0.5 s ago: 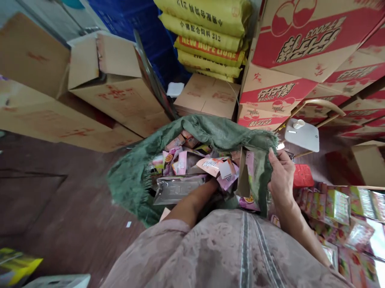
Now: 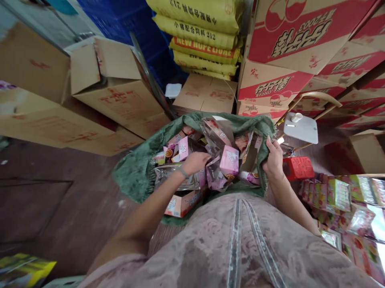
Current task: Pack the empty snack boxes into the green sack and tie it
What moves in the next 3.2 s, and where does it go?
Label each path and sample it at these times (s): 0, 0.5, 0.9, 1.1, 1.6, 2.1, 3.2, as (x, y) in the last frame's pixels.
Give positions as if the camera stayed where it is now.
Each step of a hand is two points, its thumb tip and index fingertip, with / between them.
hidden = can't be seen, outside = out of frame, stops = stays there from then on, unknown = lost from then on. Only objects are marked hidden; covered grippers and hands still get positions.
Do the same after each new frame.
green woven sack: (188, 163) (177, 169) (191, 161) (196, 150) (201, 156) hidden (248, 140)
bunch of empty pink snack boxes: (229, 162) (218, 163) stops
empty orange snack box: (215, 133) (215, 133) (219, 120) (217, 123) (188, 138) (221, 122) (244, 120)
left hand: (209, 157)/(212, 157) (230, 168)/(228, 149) (226, 131)/(215, 121) (223, 135)/(211, 121) (196, 155)/(181, 147) (211, 131)/(211, 123) (274, 156)/(273, 149)

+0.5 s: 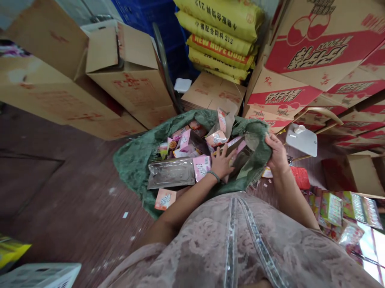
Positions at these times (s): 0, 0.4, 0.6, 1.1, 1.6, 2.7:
green woven sack: (192, 160) (201, 155) (210, 145) (207, 153) hidden (258, 143)
empty orange snack box: (220, 130) (229, 121) (225, 123) (196, 134) (230, 123) (257, 124)
left hand: (234, 169)/(235, 150) (236, 131)/(226, 121) (230, 135)/(220, 121) (204, 150)/(190, 141) (220, 130)/(220, 122) (280, 162)/(278, 155)
right hand: (263, 137)/(264, 138) (270, 154)/(275, 160) (279, 141)/(282, 139) (230, 139)/(234, 135) unknown

